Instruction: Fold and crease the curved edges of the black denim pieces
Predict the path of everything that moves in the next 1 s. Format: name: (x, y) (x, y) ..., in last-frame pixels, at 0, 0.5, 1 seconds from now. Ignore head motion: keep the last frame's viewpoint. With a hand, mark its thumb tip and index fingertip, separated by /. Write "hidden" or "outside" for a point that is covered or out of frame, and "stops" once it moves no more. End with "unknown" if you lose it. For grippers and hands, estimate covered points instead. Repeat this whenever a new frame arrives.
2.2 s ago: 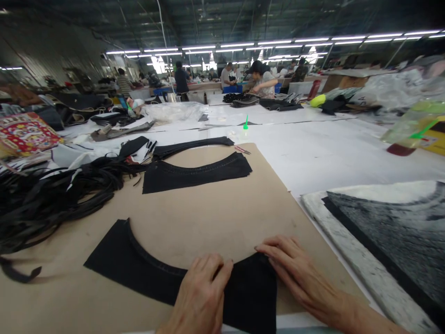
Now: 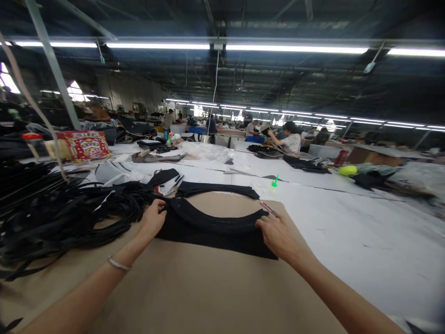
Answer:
curved black denim piece: (214, 232) (222, 235) (249, 243)
right hand: (268, 227)/(259, 231) (278, 257)/(271, 249) unknown

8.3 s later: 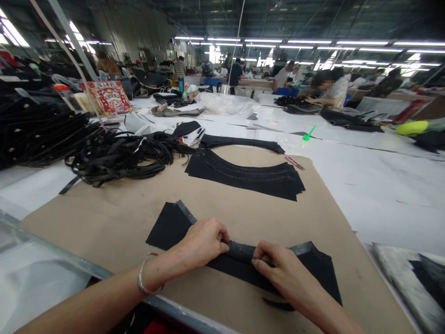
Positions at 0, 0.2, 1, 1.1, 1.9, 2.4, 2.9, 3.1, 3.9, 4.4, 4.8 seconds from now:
curved black denim piece: (238, 264) (239, 264) (238, 252) (239, 254) (243, 253) (248, 268) stops
thin black strip: (240, 259) (239, 258) (241, 264) (241, 266) (245, 302) (238, 316) (240, 302) (249, 298) (251, 257) stops
left hand: (225, 249)/(228, 246) (224, 249)/(228, 246) (223, 250)/(226, 231) (224, 250)/(227, 231) (225, 276)/(226, 285) (213, 279)/(219, 289) (214, 275)/(225, 285) (223, 283)/(231, 293) (231, 246)/(235, 250) stops
right hand: (257, 260)/(256, 265) (256, 263)/(257, 269) (285, 260)/(280, 253) (294, 268)/(288, 251) unknown

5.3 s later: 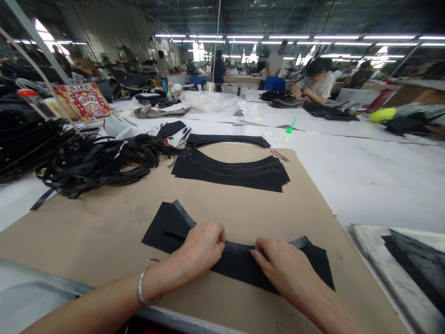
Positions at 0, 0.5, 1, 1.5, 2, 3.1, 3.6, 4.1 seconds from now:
left hand: (218, 244)/(223, 247) (219, 244)/(223, 237) (219, 244)/(222, 238) (233, 266)/(251, 266) (233, 265)/(262, 256) (250, 272)/(269, 259) (257, 281)/(269, 259) (231, 269)/(244, 263)
right hand: (258, 248)/(262, 262) (259, 251)/(261, 255) (258, 251)/(263, 257) (264, 252)/(275, 252) (296, 256)/(296, 257) (308, 247)/(307, 251) (305, 243)/(307, 249) (261, 263)/(242, 256)

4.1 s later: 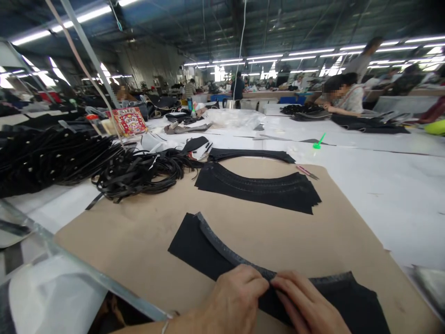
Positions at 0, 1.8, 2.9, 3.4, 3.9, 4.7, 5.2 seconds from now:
thin black strip: (268, 280) (259, 273) (249, 266) (249, 267) (250, 266) (245, 263) (243, 261)
left hand: (258, 297)/(273, 293) (227, 251)/(222, 251) (206, 230)/(206, 232) (207, 230)/(207, 230) (207, 232)/(208, 228) (200, 221)/(202, 218) (192, 223)/(204, 224)
right hand: (294, 297)/(270, 284) (284, 296)/(264, 274) (255, 284)/(237, 263) unknown

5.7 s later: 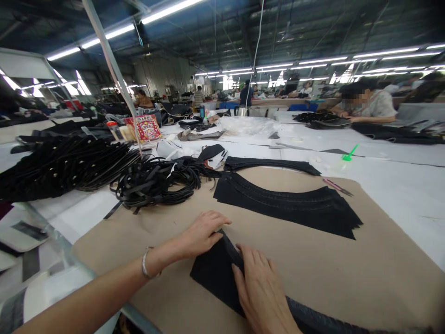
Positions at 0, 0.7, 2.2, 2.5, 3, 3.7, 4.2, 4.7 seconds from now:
curved black denim piece: (278, 311) (276, 310) (277, 311) (278, 315) (282, 319) (283, 322) (284, 325) (285, 329)
left hand: (220, 234)/(233, 226) (222, 243)/(227, 245) (213, 245)/(229, 247) (215, 245)/(232, 252) (230, 260)/(241, 262) (228, 261)/(242, 272) (229, 265)/(247, 274) (230, 270)/(252, 278)
right hand: (241, 265)/(234, 250) (233, 254)/(229, 251) (240, 264)/(224, 250) (239, 265)/(232, 264) (244, 269)/(238, 266) (251, 278)/(243, 278) (257, 287)/(248, 288) (262, 292)/(250, 294)

